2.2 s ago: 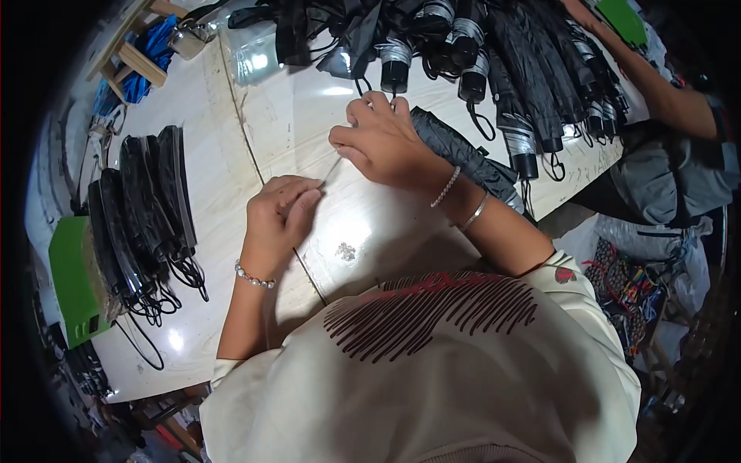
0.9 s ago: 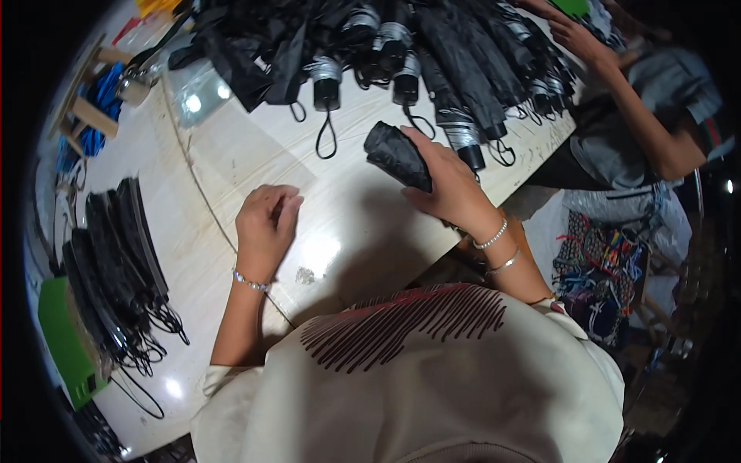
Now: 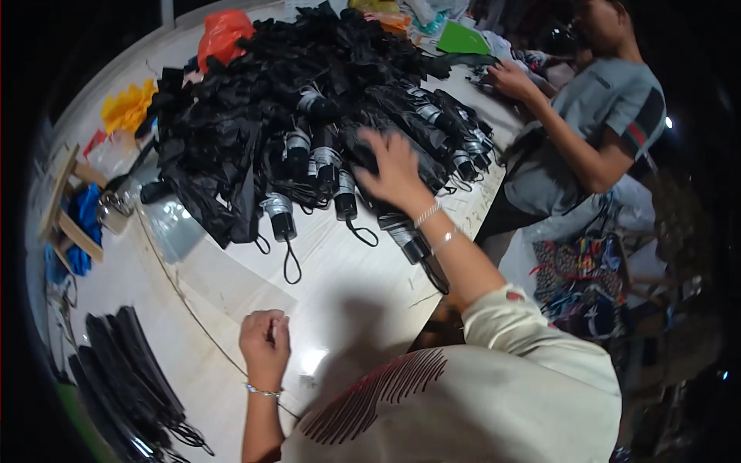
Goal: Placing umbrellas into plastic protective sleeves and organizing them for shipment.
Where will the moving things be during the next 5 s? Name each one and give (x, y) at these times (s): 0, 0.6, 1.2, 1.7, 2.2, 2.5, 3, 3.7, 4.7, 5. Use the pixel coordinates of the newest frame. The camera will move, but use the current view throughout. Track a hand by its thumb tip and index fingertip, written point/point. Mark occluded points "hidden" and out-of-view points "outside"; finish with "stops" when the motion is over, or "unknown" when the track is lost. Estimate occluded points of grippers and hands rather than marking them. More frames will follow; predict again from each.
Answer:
black umbrella in fabric cover: hidden (434, 155) (330, 327) (334, 347) (318, 348) (299, 354) (273, 340) (244, 320) (109, 426) (100, 407)
clear plastic sleeve: (237, 284) hidden hidden (217, 303) (180, 338) (166, 354) (206, 322) (242, 307) (107, 423) (99, 406)
left hand: (280, 322)/(281, 319) (281, 310)/(280, 315) (275, 314)/(271, 310) (251, 319)/(253, 309) (241, 322)/(223, 305) (223, 329)/(211, 305) (289, 347)/(263, 309) (275, 363)/(231, 328) unknown
right hand: (362, 171)/(363, 135) (385, 164)/(411, 114) (324, 349)/(292, 300) (329, 351)/(300, 319) (324, 361)/(287, 321) (327, 369)/(286, 324) (288, 357)/(264, 279) (320, 336)/(304, 277) (305, 330)/(276, 332) (236, 267)/(214, 269)

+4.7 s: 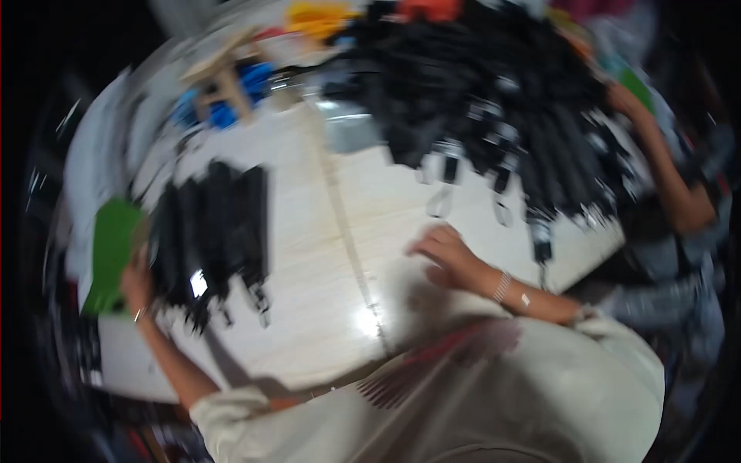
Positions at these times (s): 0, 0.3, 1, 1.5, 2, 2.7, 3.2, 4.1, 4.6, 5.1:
black umbrella in fabric cover: (164, 249) (199, 207) stops
clear plastic sleeve: (164, 245) (201, 207) stops
black folded umbrella with silver band: (533, 194) (533, 194) (533, 194) (533, 194) (538, 198) (551, 207) (543, 200) hidden hidden hidden
black umbrella in fabric cover: hidden hidden hidden hidden hidden hidden hidden (558, 193) (556, 199) (463, 207)
black fabric umbrella cover: hidden hidden (429, 136) (429, 136) (416, 133) (411, 159) (431, 132) (420, 134) hidden hidden
left hand: (144, 258)/(140, 253) (289, 153)/(286, 136) (401, 144)/(384, 120) (343, 128)/(334, 119) (369, 138)/(369, 131) (367, 185)/(375, 172) (426, 144)/(419, 141) (427, 99)/(409, 89) (478, 126)/(474, 98) (439, 156)/(433, 118)
right hand: (432, 263)/(409, 250) (408, 178)/(387, 170) (446, 196)/(439, 172) (476, 200)/(471, 180) (522, 210)/(527, 176) (555, 208)/(563, 173) (551, 199)/(550, 163) (567, 137)/(570, 125) (545, 227)/(568, 185) (450, 247)/(459, 162)

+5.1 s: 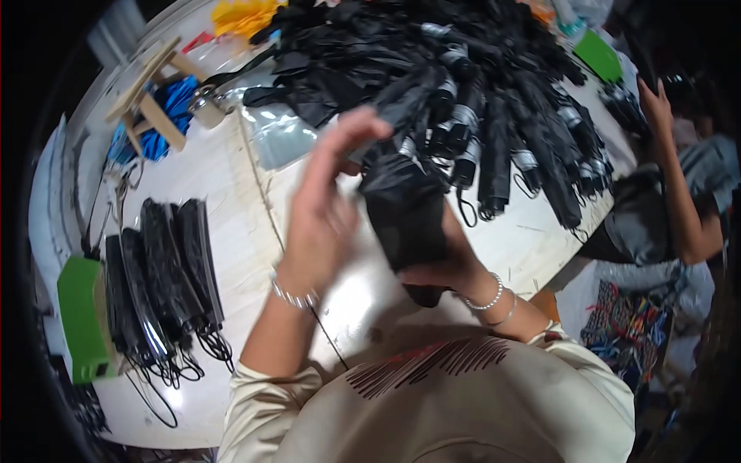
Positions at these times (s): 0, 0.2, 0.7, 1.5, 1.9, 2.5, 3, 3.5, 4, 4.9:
black umbrella in fabric cover: (408, 226) (401, 234) (420, 232) (429, 240) (435, 245) (407, 257) (401, 237) (372, 208) (400, 176) (115, 289)
clear plastic sleeve: hidden (267, 132) (277, 137) (299, 169) (313, 189) (307, 180) (309, 171) (313, 159) (387, 130) (110, 279)
left hand: (364, 171)/(349, 122) (282, 147)/(279, 131) (275, 158)/(277, 150) (305, 195)/(306, 191) (346, 233)/(347, 227) (335, 215)/(342, 211) (277, 178)/(264, 164) (318, 203)/(315, 147) (428, 244)/(411, 198) (118, 284)/(105, 284)
right hand: (399, 280)/(396, 168) (399, 258)/(388, 176) (404, 222)/(391, 189) (354, 204)/(348, 179) (435, 269)/(416, 219) (420, 280)/(385, 225) (388, 255)/(372, 199) (371, 262)/(388, 165) (387, 273)/(421, 202) (478, 182)/(477, 150)

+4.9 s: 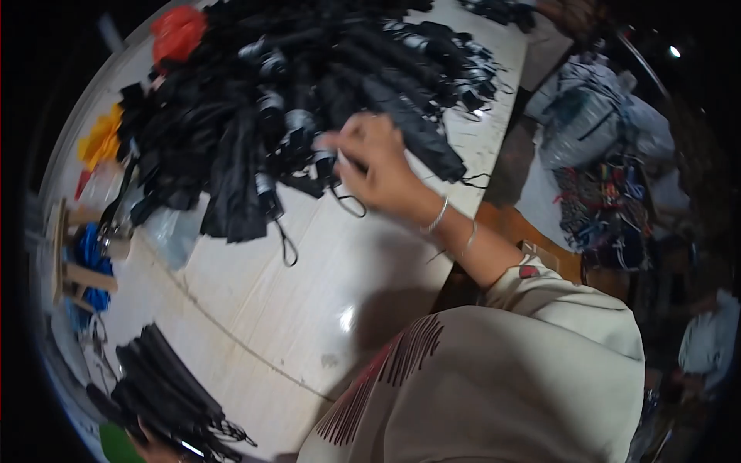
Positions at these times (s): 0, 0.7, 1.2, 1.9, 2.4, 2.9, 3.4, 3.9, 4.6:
black umbrella in fabric cover: (137, 422) (110, 379) (110, 379) hidden hidden hidden hidden hidden hidden
clear plastic sleeve: (130, 417) (110, 376) (110, 376) hidden hidden hidden hidden hidden hidden
black umbrella in fabric cover: (417, 133) (367, 179) (318, 247) (323, 263) (314, 263) (321, 259) (321, 259) (321, 259) (332, 260)
clear plastic sleeve: hidden (170, 229) (169, 234) (184, 236) (195, 233) (193, 248) (200, 239) (205, 258) (213, 275)
left hand: (137, 417)/(130, 423) (200, 259)/(178, 245) (188, 241)/(183, 239) (206, 254)/(204, 247) (233, 269)/(232, 260) (233, 264)/(224, 254) (250, 251)/(245, 247) (224, 277)/(222, 273) (259, 275)/(256, 268)
right hand: (347, 171)/(326, 144) (351, 174)/(323, 125) (264, 250)/(236, 240) (215, 249)/(218, 234) (302, 274)/(274, 241) (240, 257)/(243, 249) (259, 230)/(266, 232) (273, 266)/(255, 247) (358, 264)/(295, 251)

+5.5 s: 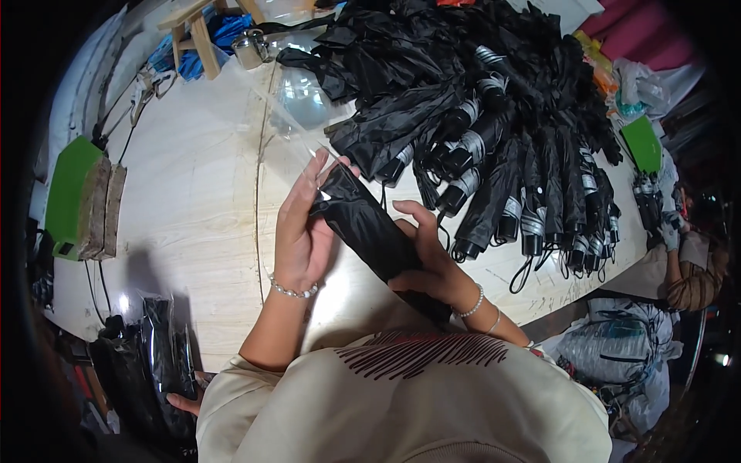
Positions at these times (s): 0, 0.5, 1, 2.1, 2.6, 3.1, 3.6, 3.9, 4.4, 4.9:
black umbrella in fabric cover: (380, 243) (356, 193) (376, 192) (141, 198) stops
clear plastic sleeve: (289, 133) (330, 123) (373, 175) (141, 196) stops
black folded umbrella: (489, 203) (489, 203) (489, 203) (489, 203) (487, 200) (515, 209) (414, 230) (442, 239) stops
black fabric umbrella cover: hidden hidden hidden hidden (405, 121) (280, 95) (324, 167) (356, 158) (343, 162) (355, 177)
left hand: (326, 188)/(328, 156) (359, 212)/(310, 127) (389, 268)/(370, 233) (265, 168)/(255, 126) (431, 149)/(429, 122) (248, 129)/(248, 119) (313, 206)/(321, 189) (336, 208)/(346, 196) (334, 208)/(343, 203) (337, 224)/(341, 197)
right hand: (395, 282)/(388, 206) (369, 263)/(403, 188) (405, 238)/(432, 184) (395, 234)/(384, 207) (476, 186)/(497, 153) (515, 208)/(527, 167) (372, 238)/(367, 197) (357, 211)/(363, 206) (354, 223)/(360, 212) (376, 209)/(370, 206)

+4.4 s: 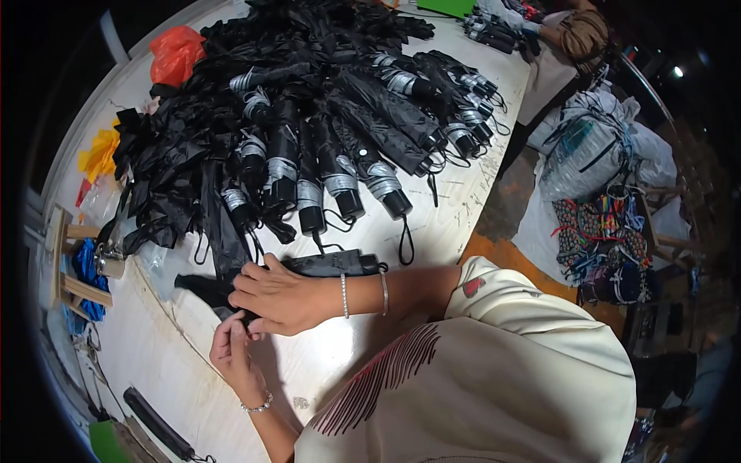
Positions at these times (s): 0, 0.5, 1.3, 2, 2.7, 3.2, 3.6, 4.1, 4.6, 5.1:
black folded umbrella: (318, 266) (318, 266) (302, 323) (310, 321) (167, 350) (211, 308) (154, 419) (257, 314) (325, 280) (317, 285)
black fabric umbrella cover: (211, 292) (226, 293) (201, 311) (227, 319) (122, 350) (204, 298) (150, 414) (250, 310) (318, 277) (309, 284)
clear plastic sleeve: hidden hidden hidden hidden hidden hidden (163, 285) (163, 285) (171, 279) (188, 302)
left hand: (238, 325)/(240, 315) (254, 330)/(236, 312) (241, 326)/(240, 322) (239, 338)/(241, 332) (229, 373)/(170, 320) (273, 346)/(233, 339) (177, 423)/(171, 441) (268, 348)/(245, 336) (200, 290)/(200, 289) (216, 317)/(216, 314)
right hand: (259, 320)/(254, 309) (257, 299)/(253, 300) (326, 332)/(265, 301) (332, 336)/(276, 291) (278, 350)/(228, 279) (299, 326)/(263, 289) (303, 326)/(262, 299) (258, 324)/(222, 272) (291, 278)/(252, 255) (222, 291)/(220, 283)

